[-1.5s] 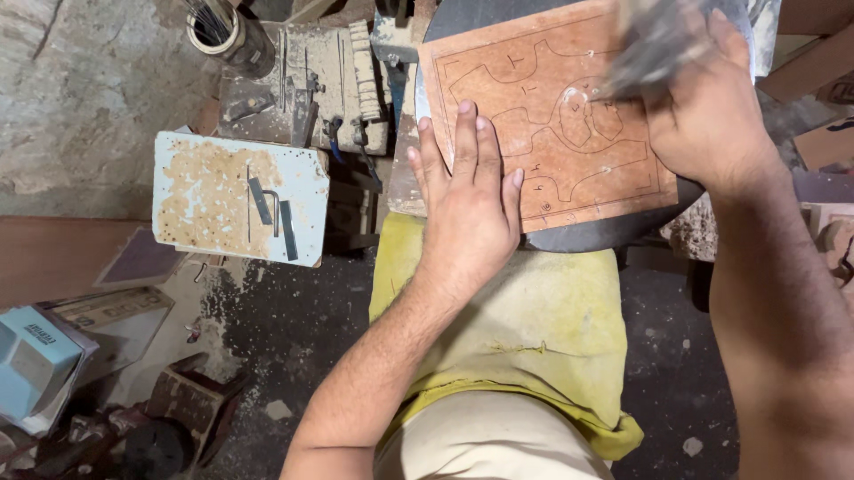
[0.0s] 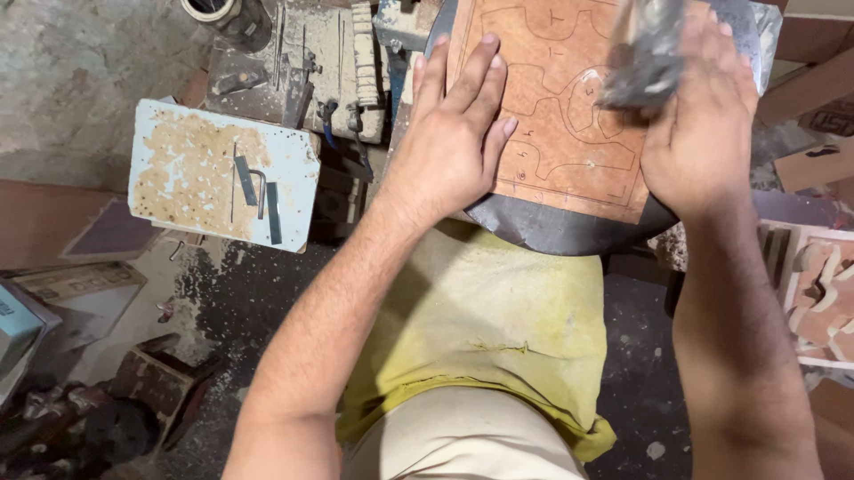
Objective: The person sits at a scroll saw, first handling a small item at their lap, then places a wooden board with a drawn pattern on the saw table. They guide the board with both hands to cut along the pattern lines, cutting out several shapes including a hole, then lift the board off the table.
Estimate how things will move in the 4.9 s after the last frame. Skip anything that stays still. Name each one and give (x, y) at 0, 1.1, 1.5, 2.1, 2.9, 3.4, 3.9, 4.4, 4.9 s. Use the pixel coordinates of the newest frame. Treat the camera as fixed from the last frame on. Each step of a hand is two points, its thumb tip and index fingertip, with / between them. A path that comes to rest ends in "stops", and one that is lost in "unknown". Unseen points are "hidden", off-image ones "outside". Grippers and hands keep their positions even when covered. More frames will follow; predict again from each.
wooden board with drawn pattern: (567, 91) (578, 76) (587, 79) (571, 81) (542, 99) (539, 111) (542, 115) (549, 113) (553, 113)
left hand: (509, 118)/(496, 60) (510, 79)/(519, 25) (509, 77)/(522, 22) (523, 101)/(562, 57) (547, 120)/(576, 55) (542, 131)/(558, 60) (543, 138)/(548, 66) (550, 130)/(546, 59) (539, 119)/(547, 58)
right hand: (686, 98)/(697, 19) (676, 111)/(700, 59) (679, 117)/(713, 44) (649, 124)/(654, 63) (636, 107)/(640, 76) (589, 210)/(654, 109) (608, 204)/(664, 103) (624, 192)/(659, 95) (618, 184)/(648, 118)

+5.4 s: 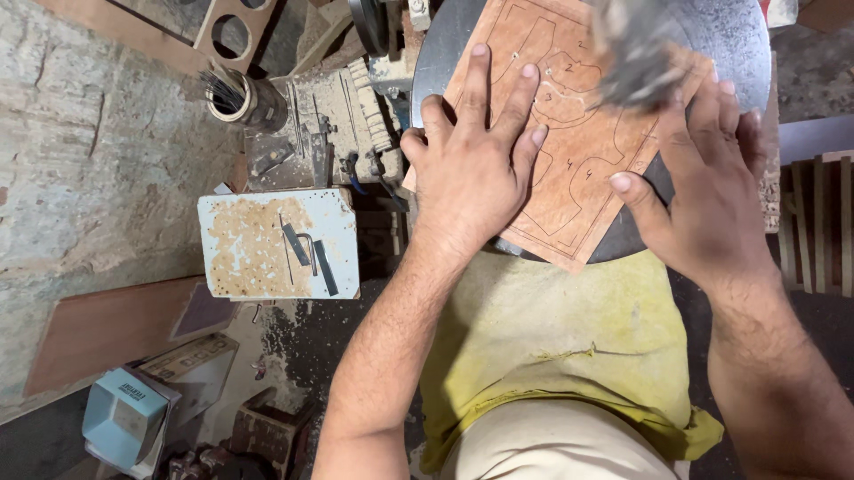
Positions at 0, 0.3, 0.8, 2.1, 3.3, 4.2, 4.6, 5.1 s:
wooden board with drawn pattern: (560, 120) (566, 125) (557, 131) (589, 144) (583, 138) (594, 131) stops
left hand: (537, 132)/(531, 72) (541, 119)/(539, 59) (553, 96)/(576, 35) (552, 123)/(555, 58) (556, 112)/(547, 43) (554, 114)/(537, 48) (552, 111)/(537, 48) (554, 112)/(547, 49)
right hand: (616, 178)/(670, 100) (618, 179)/(667, 91) (634, 168)/(656, 99) (688, 85)/(668, 66) (705, 115)/(692, 82) (704, 105)/(694, 81) (699, 98)/(686, 65) (644, 135)/(687, 78)

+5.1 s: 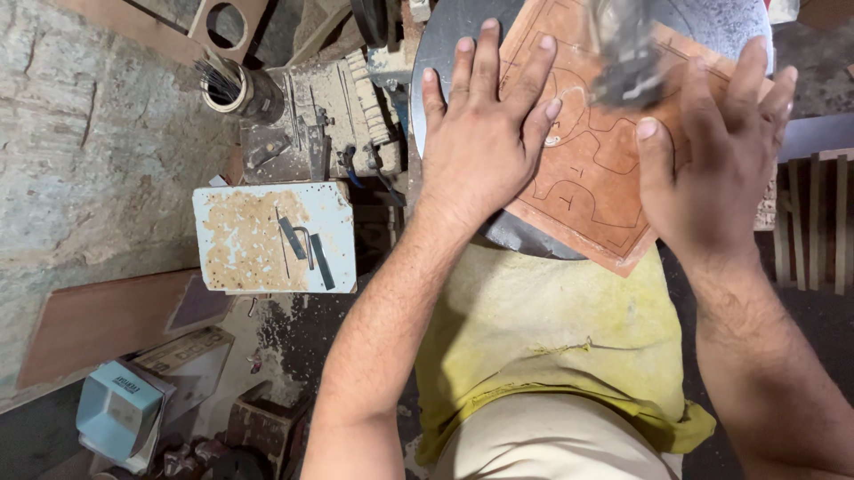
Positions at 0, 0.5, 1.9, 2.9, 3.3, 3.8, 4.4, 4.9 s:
wooden board with drawn pattern: (600, 123) (603, 120) (602, 106) (601, 97) (604, 93) (602, 98) (590, 90) (580, 87)
left hand: (555, 106)/(549, 41) (556, 115)/(563, 50) (560, 114)/(543, 53) (562, 101)/(541, 41) (559, 102)/(547, 40) (562, 110)/(564, 58) (563, 110)/(574, 56) (566, 105)/(572, 53)
right hand: (645, 130)/(689, 72) (656, 118)/(666, 79) (675, 70)/(668, 56) (671, 52)/(668, 34) (680, 39)/(664, 20) (613, 199)/(687, 77) (640, 205)/(669, 46) (660, 161)/(652, 47)

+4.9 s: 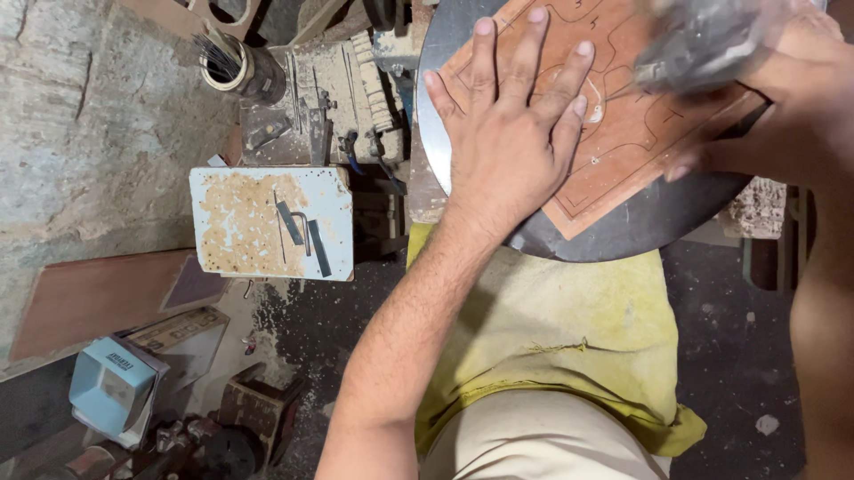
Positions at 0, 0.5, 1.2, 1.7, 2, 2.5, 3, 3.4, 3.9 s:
wooden board with drawn pattern: (594, 88) (594, 88) (604, 89) (613, 81) (610, 78) (607, 75) (609, 63) (608, 59) (611, 53)
left hand: (578, 107)/(588, 52) (581, 105)/(587, 50) (578, 112)/(593, 51) (578, 100)/(595, 44) (572, 103)/(593, 46) (572, 102)/(590, 48) (565, 94)/outside (568, 74)/outside (556, 37)/outside
right hand: (671, 170)/(672, 51) (680, 170)/(681, 36) (679, 185)/(680, 52) unknown

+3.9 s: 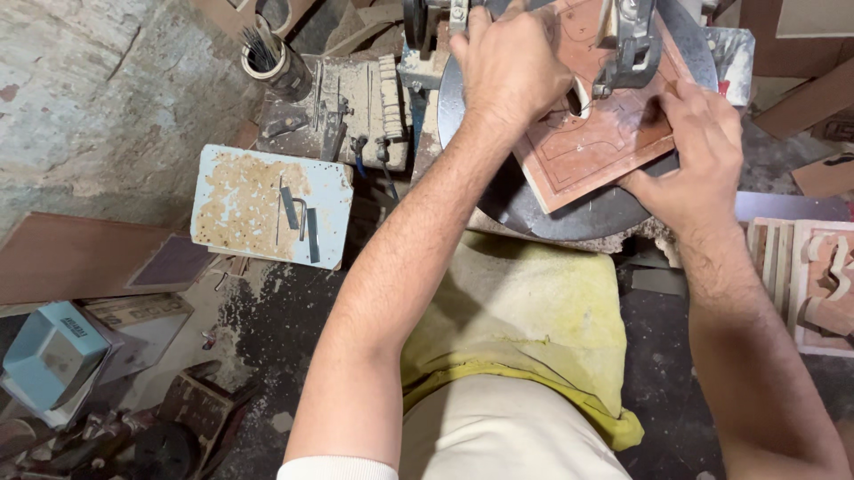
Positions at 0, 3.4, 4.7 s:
wooden board with drawn pattern: (590, 87) (573, 102) (573, 102)
small wooden cut-out piece: (566, 97) (317, 242) (317, 242)
metal scroll saw arm with blade clamp: (630, 59) (635, 72) (673, 88)
left hand: (550, 69)/(555, 25) (621, 118)/(607, 69) (619, 109)/(611, 102)
right hand: (613, 157)/(668, 102) (733, 14)/outside (787, 108)/(732, 93)

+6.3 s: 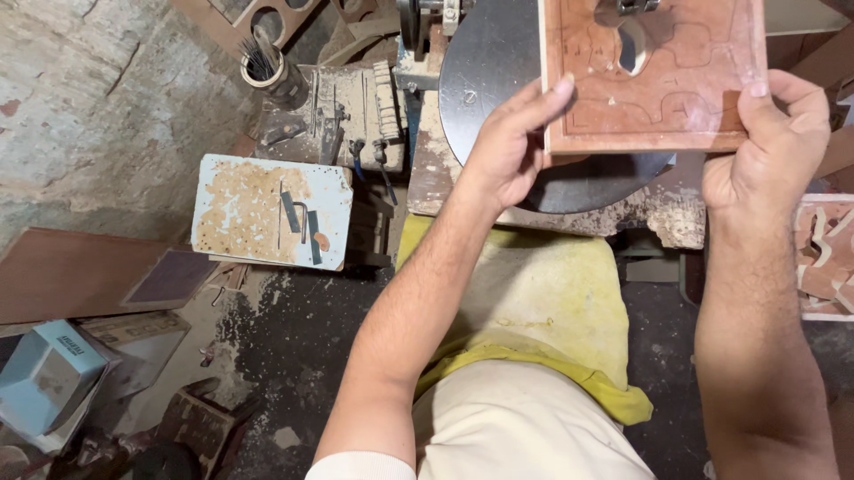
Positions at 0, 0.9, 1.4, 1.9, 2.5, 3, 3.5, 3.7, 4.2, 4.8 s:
wooden board with drawn pattern: (651, 56) (639, 66) (606, 91) (604, 91) (604, 85) (604, 85) (604, 85) (604, 85) (611, 84) (600, 71)
metal scroll saw arm with blade clamp: (635, 5) (635, 5) (635, 5) (635, 5) (635, 5) (636, 56) (625, 39) (625, 40) (624, 48) (624, 48)
left hand: (562, 87)/(573, 74) (555, 79)/(570, 85) (548, 114)/(517, 62) (583, 182)/(567, 102) (602, 97)/(584, 45) (593, 93)/(583, 42) (611, 81)/(605, 42) (607, 79)/(608, 51) (562, 105)/(561, 53) (558, 132)/(536, 81)
right hand: (759, 80)/(772, 77) (734, 99)/(757, 94) (674, 126)/(689, 108) (686, 129)/(683, 106) (702, 2)/(698, 4) (678, 22)/(676, 13) (644, 82)/(633, 79) (652, 90)/(630, 81) (686, 0)/outside (748, 16)/(747, 3)

